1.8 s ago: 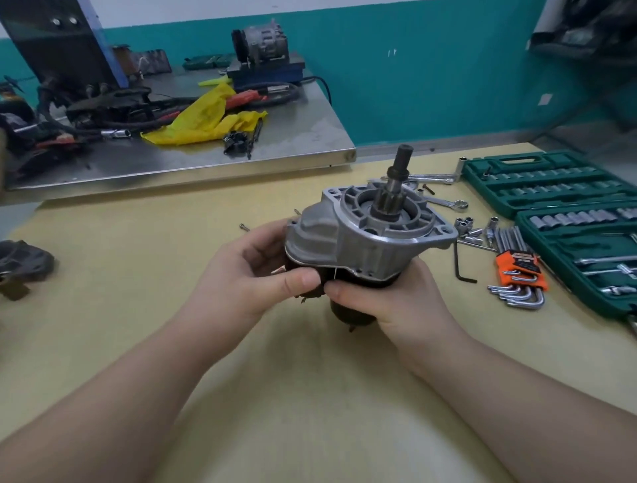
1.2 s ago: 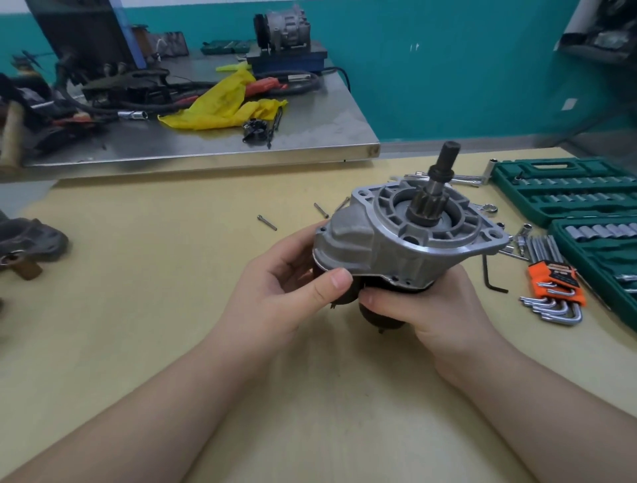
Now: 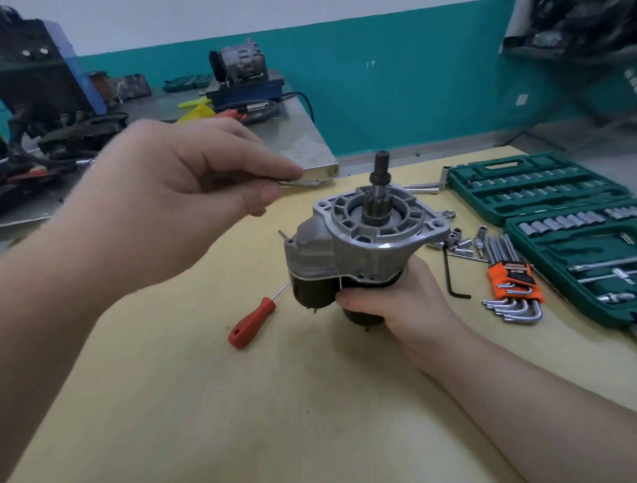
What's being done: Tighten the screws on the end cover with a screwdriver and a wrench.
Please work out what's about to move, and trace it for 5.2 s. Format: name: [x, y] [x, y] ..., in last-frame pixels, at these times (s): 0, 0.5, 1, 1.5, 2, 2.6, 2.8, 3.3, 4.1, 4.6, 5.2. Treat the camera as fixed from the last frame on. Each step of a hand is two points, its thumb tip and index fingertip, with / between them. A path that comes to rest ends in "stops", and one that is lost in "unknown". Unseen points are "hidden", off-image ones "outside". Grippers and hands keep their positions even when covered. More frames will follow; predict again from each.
starter motor with silver end cover: [358, 249] [359, 257] [351, 264] [364, 262] [360, 258] [359, 259] [360, 260] [312, 279] [241, 304] [248, 305] [253, 305]
long silver screw: [299, 183] [326, 212] [354, 240] hidden hidden hidden hidden [325, 272] [240, 302] [254, 296] [260, 295]
left hand: [283, 178]/[306, 164] [336, 223]/[342, 226] [358, 235]/[384, 214] [363, 260]/[367, 247] [340, 283]/[343, 236] [329, 270]/[338, 243] [328, 272]/[344, 240] [321, 348]/[304, 283] [249, 358]/[227, 292] [262, 368]/[215, 301] [251, 352]/[226, 297]
right hand: [342, 304]/[344, 274] [335, 309]/[331, 270] [332, 310]/[333, 259] [335, 306]/[331, 260] [338, 305]/[329, 257] [333, 300]/[332, 261] [333, 301]/[331, 257] [312, 337]/[302, 277] [385, 261]/[364, 240] [458, 253]/[451, 247] [364, 269]/[359, 267]

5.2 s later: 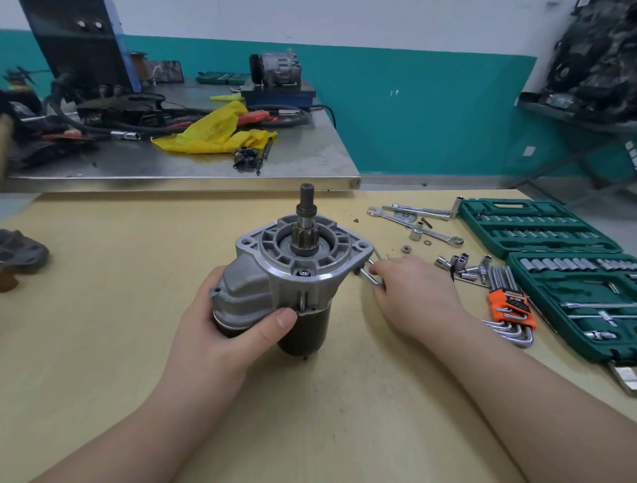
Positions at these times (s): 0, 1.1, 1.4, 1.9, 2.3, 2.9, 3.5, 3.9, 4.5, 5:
black-handled bit screwdriver: [370, 263] [377, 265] [414, 234] [378, 215] [400, 74] [344, 138] [341, 139] [327, 139] [339, 135] [343, 136]
left hand: [287, 321]/[266, 272] [285, 322]/[265, 275] [286, 323]/[265, 274] [297, 329]/[270, 273] [296, 326]/[266, 270] [295, 328]/[269, 274] [297, 320]/[265, 267] [294, 323]/[262, 266] [299, 329]/[267, 273] [306, 327]/[274, 271]
right hand: [379, 275]/[373, 273] [387, 265]/[395, 275] [401, 265]/[395, 265] [374, 257]/[361, 231] [355, 123]/[355, 87] [308, 200]/[299, 148] [301, 202]/[296, 145] [277, 196]/[296, 154] [296, 125]/outside [341, 62]/outside

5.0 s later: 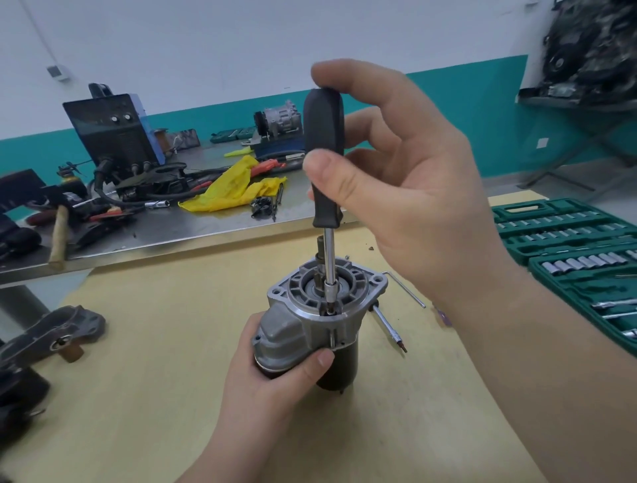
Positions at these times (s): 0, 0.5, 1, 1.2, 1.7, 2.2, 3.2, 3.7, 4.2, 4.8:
starter motor with silver end cover: [318, 321] [318, 320] [318, 321] [318, 321] [316, 321] [329, 315] [340, 316] [326, 316] stops
black-handled bit screwdriver: [327, 211] [325, 209] [330, 210] [326, 209] [327, 209] [343, 205] [359, 201] [341, 203] [330, 205] [331, 207]
left hand: [331, 363]/[297, 314] [330, 362]/[297, 311] [330, 369]/[297, 313] [332, 369]/[298, 313] [333, 371]/[294, 315] [352, 365]/[281, 281] [343, 347]/[329, 288] [354, 376]/[289, 264] [347, 384]/[304, 280] [342, 376]/[299, 279]
right hand: [318, 155]/[322, 85] [338, 138]/[323, 89] [326, 149]/[329, 87] [336, 138]/[323, 89] [337, 144]/[326, 86] [323, 152]/[335, 80] [368, 133]/[368, 93] [350, 147]/[354, 95] [324, 164]/[340, 86] [329, 177]/[344, 82]

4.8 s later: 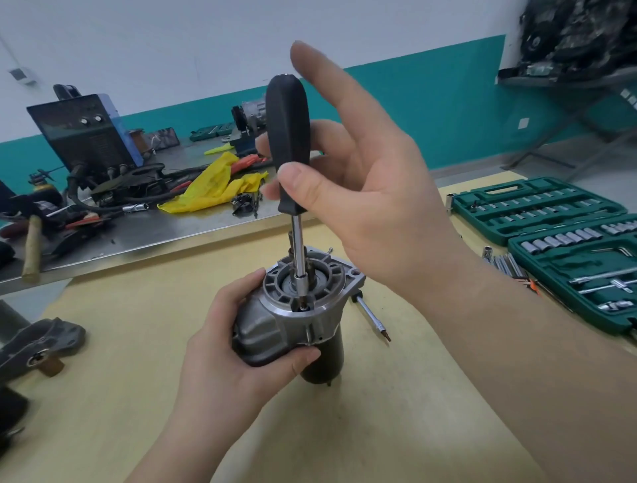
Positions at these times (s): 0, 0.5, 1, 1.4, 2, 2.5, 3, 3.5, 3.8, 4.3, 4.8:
starter motor with silver end cover: [299, 314] [309, 316] [312, 315] [314, 313] [314, 315] [310, 318] [304, 318] [310, 319] [312, 315] [318, 316] [324, 314]
black-handled bit screwdriver: [293, 201] [307, 200] [306, 198] [304, 197] [299, 202] [306, 200] [291, 200] [270, 197] [305, 194] [296, 197] [302, 194]
left hand: [321, 372]/[271, 277] [315, 344]/[292, 290] [317, 342]/[296, 288] [325, 345]/[301, 290] [334, 329]/[310, 276] [312, 308]/[306, 299] [302, 313]/[296, 302] [308, 306]/[306, 294] [311, 306]/[304, 291] [310, 304]/[305, 295] [316, 300]/[312, 294]
right hand: [286, 170]/[296, 69] [281, 153]/[297, 73] [290, 135]/[291, 78] [291, 140]/[288, 82] [280, 148]/[284, 76] [339, 196]/[346, 143] [305, 376]/[303, 295] [307, 364]/[301, 311] [307, 365]/[310, 312] [314, 364]/[310, 313] [324, 363]/[312, 314]

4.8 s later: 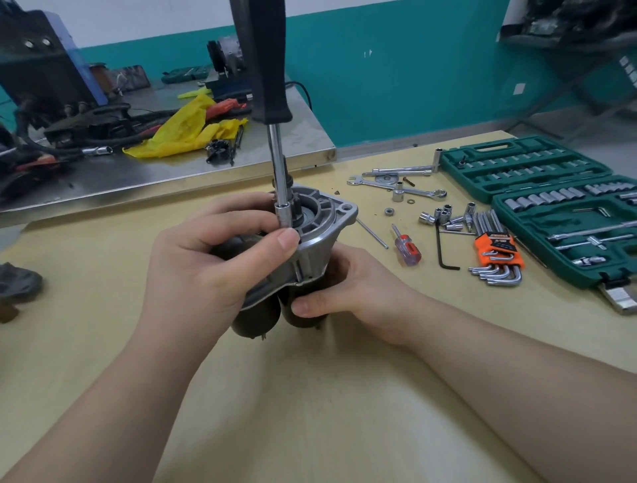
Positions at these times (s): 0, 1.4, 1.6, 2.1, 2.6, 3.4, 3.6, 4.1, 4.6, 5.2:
starter motor with silver end cover: [296, 257] [311, 246] [319, 244] [328, 241] stops
black-handled bit screwdriver: [271, 110] [317, 99] [312, 98] [337, 95] [331, 100] [330, 100] [340, 100] [328, 101] [337, 100] [329, 99]
left hand: [284, 236]/[281, 230] [322, 295]/[297, 206] [322, 297]/[310, 210] [330, 293]/[330, 215] [340, 303]/[351, 185] [329, 280]/[342, 193] [329, 281]/[340, 194] [328, 286]/[337, 197] [331, 296]/[336, 195] [327, 265]/[336, 196]
right hand: [295, 308]/[285, 261] outside outside outside outside outside outside outside outside outside

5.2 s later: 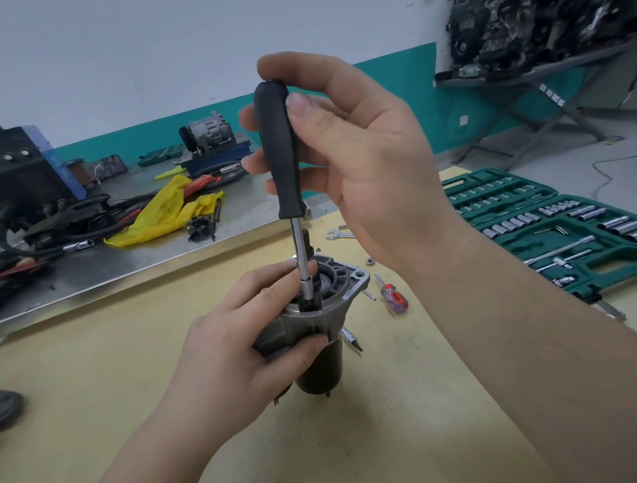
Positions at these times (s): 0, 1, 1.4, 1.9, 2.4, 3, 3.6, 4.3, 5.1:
right hand: [296, 113]/[272, 87] [291, 120]/[259, 82] [285, 120]/[264, 82] [269, 136]/[279, 86] [291, 121]/[273, 93] [274, 126]/[276, 88] [272, 130]/[270, 86] [266, 134]/[269, 92] [265, 132]/[264, 93]

